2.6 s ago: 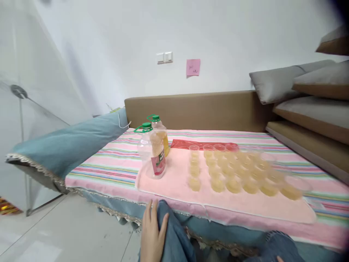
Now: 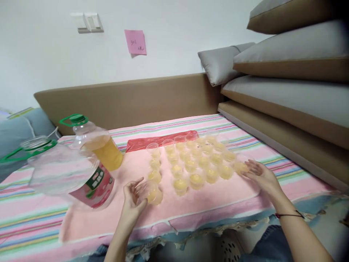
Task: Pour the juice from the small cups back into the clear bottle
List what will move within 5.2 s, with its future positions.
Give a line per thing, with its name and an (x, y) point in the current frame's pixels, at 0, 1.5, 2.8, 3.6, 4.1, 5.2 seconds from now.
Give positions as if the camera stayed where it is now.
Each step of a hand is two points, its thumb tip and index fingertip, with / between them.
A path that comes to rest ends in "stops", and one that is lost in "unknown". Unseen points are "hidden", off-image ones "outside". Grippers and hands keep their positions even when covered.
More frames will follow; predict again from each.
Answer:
small clear plastic cup: (242, 167) (244, 158) (239, 158) (242, 154) (250, 152) (252, 152)
small clear plastic cup: (154, 195) (154, 194) (150, 192) (152, 189) (158, 184) (168, 176)
left hand: (147, 195)/(135, 185) (158, 196)/(147, 187) (160, 194)/(146, 183) (162, 194)/(150, 179) (167, 189)/(160, 171) (166, 185)/(172, 166)
right hand: (240, 171)/(247, 162) (244, 165)/(245, 152) (250, 161)/(240, 151) (242, 159)/(247, 148) (245, 157)/(257, 150) (247, 156)/(258, 149)

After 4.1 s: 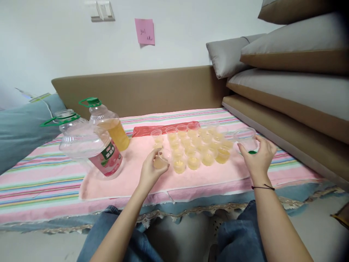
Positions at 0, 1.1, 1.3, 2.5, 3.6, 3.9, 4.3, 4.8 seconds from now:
small clear plastic cup: (246, 140) (248, 139) (249, 139) (211, 173) (204, 172) (209, 175) (211, 177) (232, 164)
small clear plastic cup: (160, 162) (169, 156) (171, 154) (168, 147) (192, 153) (199, 156) (207, 165) hidden
left hand: (167, 164)/(162, 150) (167, 162)/(173, 147) (167, 160)/(176, 147) (181, 151)/(170, 139) (209, 162)/(190, 135) (210, 168)/(193, 140) (215, 174)/(197, 143) (181, 165)/(164, 150)
right hand: (239, 143)/(251, 137) (241, 142)/(253, 136) (241, 142)/(253, 136) (201, 178)/(207, 163) (201, 182)/(203, 165) (208, 183)/(205, 165) (212, 183)/(205, 166) (233, 169)/(226, 157)

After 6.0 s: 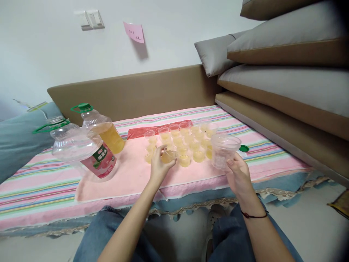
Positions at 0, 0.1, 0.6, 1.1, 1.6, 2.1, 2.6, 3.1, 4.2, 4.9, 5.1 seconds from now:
small clear plastic cup: (224, 154) (223, 153) (224, 152) (224, 152) (225, 152) (225, 152) (225, 153) (225, 153) (227, 152) (234, 150) (236, 150)
small clear plastic cup: (168, 155) (169, 154) (172, 153) (173, 151) (174, 150) (175, 150) (176, 149) (176, 148) (178, 145) (201, 142) (203, 142)
left hand: (175, 159)/(168, 147) (174, 158)/(168, 146) (173, 157)/(171, 145) (173, 156)/(173, 143) (173, 155)/(173, 142) (172, 156)/(174, 142) (172, 155)/(175, 142) (173, 154)/(177, 141) (179, 150)/(175, 137) (193, 142)/(205, 138) (195, 142)/(206, 138)
right hand: (226, 158)/(220, 147) (226, 158)/(221, 147) (226, 157)/(222, 147) (227, 157)/(222, 148) (226, 157)/(221, 148) (226, 157)/(221, 148) (226, 157)/(221, 148) (227, 157)/(222, 148) (229, 157)/(224, 147) (237, 155)/(231, 146) (239, 155)/(232, 145)

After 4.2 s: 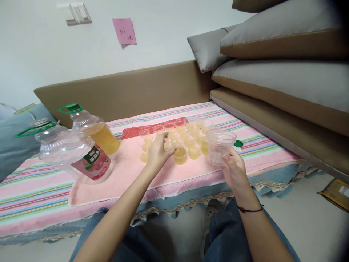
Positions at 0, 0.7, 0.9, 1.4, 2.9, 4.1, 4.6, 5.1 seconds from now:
small clear plastic cup: (220, 148) (227, 147) (229, 146) (222, 147) (205, 152) (235, 144) stops
small clear plastic cup: (171, 143) (194, 140) (196, 140) (175, 134) (202, 140) hidden hidden hidden
small clear plastic cup: (180, 156) (180, 156) (180, 156) (180, 156) (180, 156) (178, 153) (180, 148) (182, 146)
left hand: (174, 148)/(169, 135) (187, 140)/(199, 136) (189, 140)/(200, 135) (184, 133)/(177, 127) (180, 134)/(173, 127) (185, 155)/(175, 147) (187, 150)/(176, 141) (187, 149)/(178, 140)
right hand: (221, 153)/(217, 143) (229, 151)/(224, 142) (231, 151)/(225, 142) (225, 152)/(220, 143) (205, 160)/(205, 149) (237, 147)/(234, 141) stops

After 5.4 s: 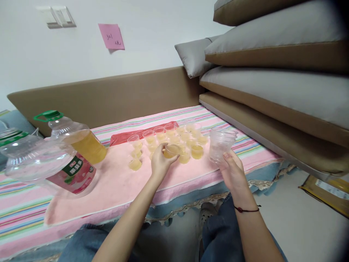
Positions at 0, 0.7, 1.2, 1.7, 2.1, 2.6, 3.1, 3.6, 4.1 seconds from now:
small clear plastic cup: (171, 151) (172, 152) (172, 150) (173, 149) (174, 149) (175, 149) (175, 149) (175, 148) (177, 140)
left hand: (178, 155)/(169, 145) (177, 155)/(169, 144) (177, 154)/(170, 143) (178, 154)/(171, 141) (178, 153)/(173, 141) (179, 153)/(174, 140) (179, 153)/(174, 139) (180, 152)/(173, 140) (184, 142)/(175, 132)

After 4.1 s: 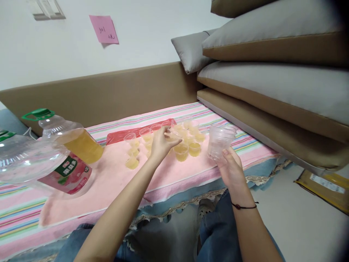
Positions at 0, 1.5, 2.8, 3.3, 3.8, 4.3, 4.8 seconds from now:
small clear plastic cup: (173, 138) (188, 133) (189, 132) (190, 132) (192, 133) (189, 132) (171, 132)
left hand: (181, 140)/(172, 130) (189, 141)/(188, 126) (191, 139)/(188, 124) (191, 139)/(189, 124) (191, 140)/(191, 125) (192, 138)/(189, 124) (180, 134)/(174, 125)

